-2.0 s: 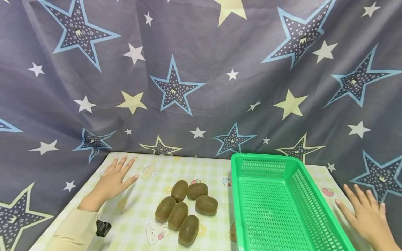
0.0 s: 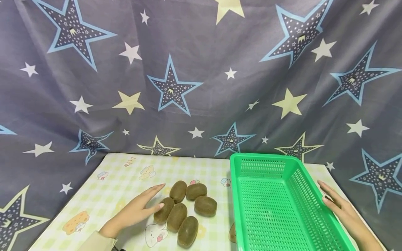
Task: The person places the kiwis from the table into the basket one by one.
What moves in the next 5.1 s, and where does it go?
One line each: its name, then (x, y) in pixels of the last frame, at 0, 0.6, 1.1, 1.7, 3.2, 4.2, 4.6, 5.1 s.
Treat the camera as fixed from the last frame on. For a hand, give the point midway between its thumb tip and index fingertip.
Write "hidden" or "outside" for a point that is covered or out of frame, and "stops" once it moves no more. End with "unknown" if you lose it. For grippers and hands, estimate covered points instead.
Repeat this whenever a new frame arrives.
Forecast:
brown kiwi: (164, 211) (164, 208) (164, 209) (163, 209) (188, 195) (219, 190) (231, 187) (241, 184)
left hand: (160, 192) (165, 200) (163, 206) (163, 204) (188, 191) (218, 185) (229, 182) (240, 180)

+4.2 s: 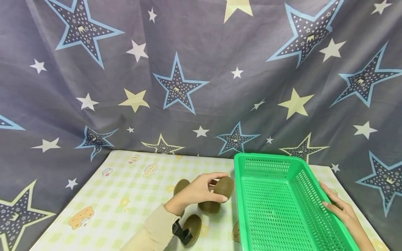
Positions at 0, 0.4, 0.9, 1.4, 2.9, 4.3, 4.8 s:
brown kiwi: (224, 189) (235, 186) (246, 184) (246, 182) (265, 221) stops
left hand: (222, 184) (233, 181) (245, 180) (246, 178) (218, 175) (179, 180) (180, 184)

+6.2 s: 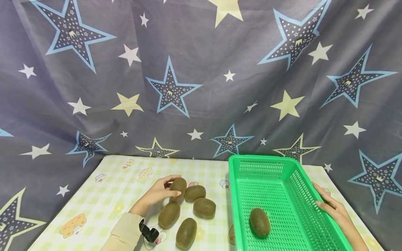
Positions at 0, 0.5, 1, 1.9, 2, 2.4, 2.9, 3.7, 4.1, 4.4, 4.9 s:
brown kiwi: (178, 188) (187, 187) (204, 186) (234, 189) (236, 189) (242, 191) (243, 191) (250, 186) stops
left hand: (176, 183) (186, 181) (202, 179) (232, 183) (234, 183) (241, 185) (242, 186) (230, 184) (216, 191) (205, 195) (187, 195)

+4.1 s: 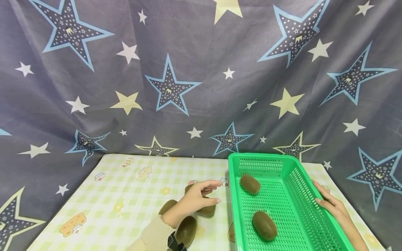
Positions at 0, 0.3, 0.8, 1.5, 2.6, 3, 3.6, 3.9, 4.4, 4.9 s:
brown kiwi: (167, 207) (167, 207) (167, 207) (167, 207) (168, 212) (170, 212) (169, 212) (170, 212) (173, 208) (179, 207)
left hand: (216, 190) (205, 193) (187, 193) (173, 196) (167, 202) (168, 207) (167, 208) (168, 208) (171, 204) (177, 202)

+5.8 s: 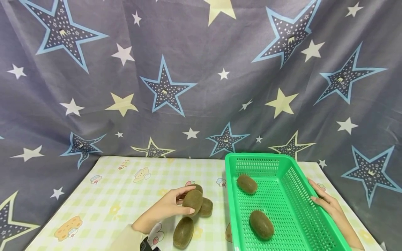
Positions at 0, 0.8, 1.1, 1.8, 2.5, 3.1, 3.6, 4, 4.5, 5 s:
brown kiwi: (192, 202) (215, 195) (224, 192) (233, 185) (269, 180) stops
left hand: (190, 196) (212, 189) (220, 186) (229, 179) (229, 180) (207, 189) (193, 205) (187, 216) (184, 224) (182, 227)

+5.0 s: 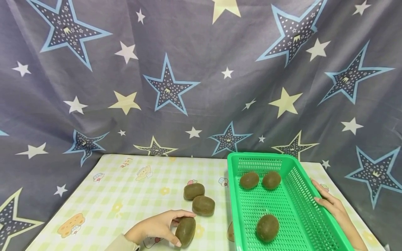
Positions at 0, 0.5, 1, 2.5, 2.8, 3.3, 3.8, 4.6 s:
brown kiwi: (185, 231) (185, 230) (189, 224) (218, 199) (224, 196) (232, 191) (239, 189) (265, 193)
left hand: (184, 226) (184, 225) (188, 218) (216, 194) (222, 190) (230, 185) (236, 183) (235, 182)

